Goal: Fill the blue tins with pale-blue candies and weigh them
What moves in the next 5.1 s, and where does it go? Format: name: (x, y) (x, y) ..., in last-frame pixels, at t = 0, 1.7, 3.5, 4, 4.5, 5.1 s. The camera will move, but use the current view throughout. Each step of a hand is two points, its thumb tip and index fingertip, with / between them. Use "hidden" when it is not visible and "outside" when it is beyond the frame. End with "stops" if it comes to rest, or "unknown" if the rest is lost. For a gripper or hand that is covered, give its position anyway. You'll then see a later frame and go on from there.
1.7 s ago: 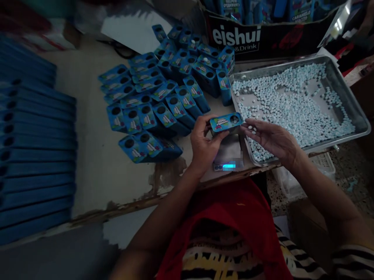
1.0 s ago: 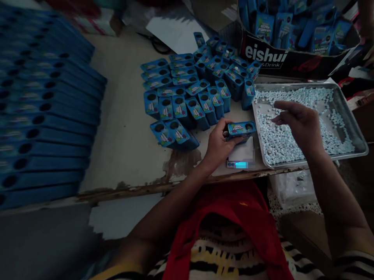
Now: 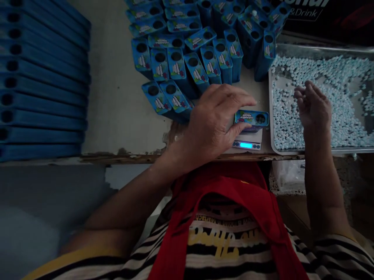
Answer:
blue candy tin: (177, 100) (177, 100) (177, 100) (177, 100) (252, 127) (282, 101)
left hand: (251, 126)/(254, 107) outside unknown
right hand: (305, 85)/(302, 83) (291, 86)/(290, 81) (295, 120)/(294, 116) (299, 113)/(303, 117) (290, 116)/(293, 114) (304, 96)/(283, 109)

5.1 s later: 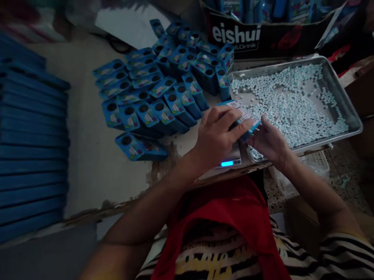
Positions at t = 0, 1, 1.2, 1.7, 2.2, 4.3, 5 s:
blue candy tin: (241, 119) (221, 134) (220, 144) (218, 145) (218, 145) hidden hidden
blue candy tin: (138, 148) (138, 148) (138, 148) (138, 148) (138, 148) (222, 140) (222, 146)
left hand: (238, 127)/(247, 122) (227, 142)/(215, 130) (226, 153)/(214, 136) (184, 164)/(172, 147) (177, 165)/(168, 151) unknown
right hand: (259, 110)/(249, 123) (255, 130)/(253, 121) (252, 129)/(252, 126) (250, 127)/(251, 125) (217, 138)/(220, 135) (225, 144)/(227, 145) (258, 131)/(258, 124)

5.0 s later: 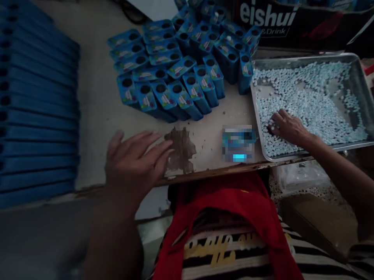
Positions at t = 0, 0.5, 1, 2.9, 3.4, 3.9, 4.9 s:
blue candy tin: (240, 140) (240, 140) (240, 140) outside outside hidden hidden
blue candy tin: (196, 93) (196, 93) (196, 93) (196, 93) (196, 93) (198, 127) (239, 144)
left hand: (169, 150)/(173, 146) (216, 149)/(212, 129) (231, 152)/(221, 128) outside outside (40, 120)/(70, 101) unknown
right hand: (271, 128)/(272, 122) (285, 124)/(290, 126) (260, 120)/(266, 120) unknown

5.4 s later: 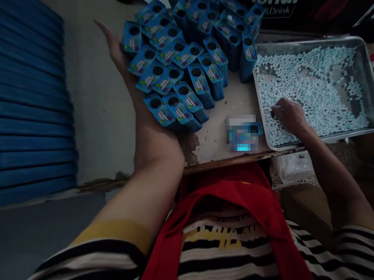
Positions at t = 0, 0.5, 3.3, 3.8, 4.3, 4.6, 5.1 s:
blue candy tin: hidden (135, 38) (129, 36) (127, 44) (205, 93) (250, 120) (245, 121)
right hand: (273, 108)/(276, 108) (299, 94)/(296, 101) (286, 103)/(289, 95) (285, 103)/(288, 97) (265, 106)/(259, 95) (267, 111)/(266, 106) (296, 105)/(302, 100)

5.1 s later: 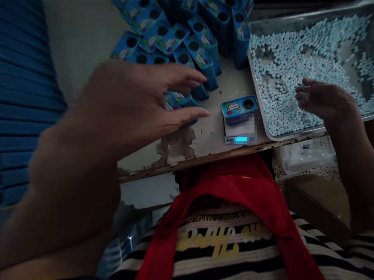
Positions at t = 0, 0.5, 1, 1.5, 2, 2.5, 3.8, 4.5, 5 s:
blue candy tin: (240, 109) (240, 109) (240, 109) (240, 109) (240, 109) (237, 107) (237, 100) (235, 114) (235, 114)
right hand: (297, 90)/(303, 82) (300, 92)/(301, 87) (270, 90)/(274, 85) (246, 106)/(238, 101) (305, 69)/(317, 78) (289, 73)/(291, 73) (273, 70)/(275, 58) (284, 92)/(280, 85) (283, 96)/(283, 88)

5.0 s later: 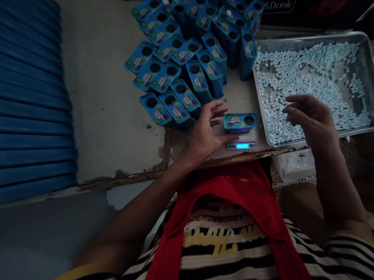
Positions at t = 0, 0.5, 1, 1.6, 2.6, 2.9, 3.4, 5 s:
blue candy tin: (240, 123) (252, 122) (253, 120) (246, 116) (246, 116) (247, 114) (97, 41) hidden
left hand: (239, 137)/(223, 103) (250, 128)/(260, 121) (244, 120)/(256, 112) (242, 121)/(256, 115) (248, 123)/(250, 106) (254, 121)/(249, 105) (133, 71)/(94, 12) unknown
right hand: (285, 109)/(286, 102) (276, 109)/(263, 114) (261, 118)/(259, 117) (264, 126)/(259, 114) (268, 110)/(258, 114) (257, 107)/(250, 100) (262, 95)/(259, 91) (238, 55)/(227, 55)

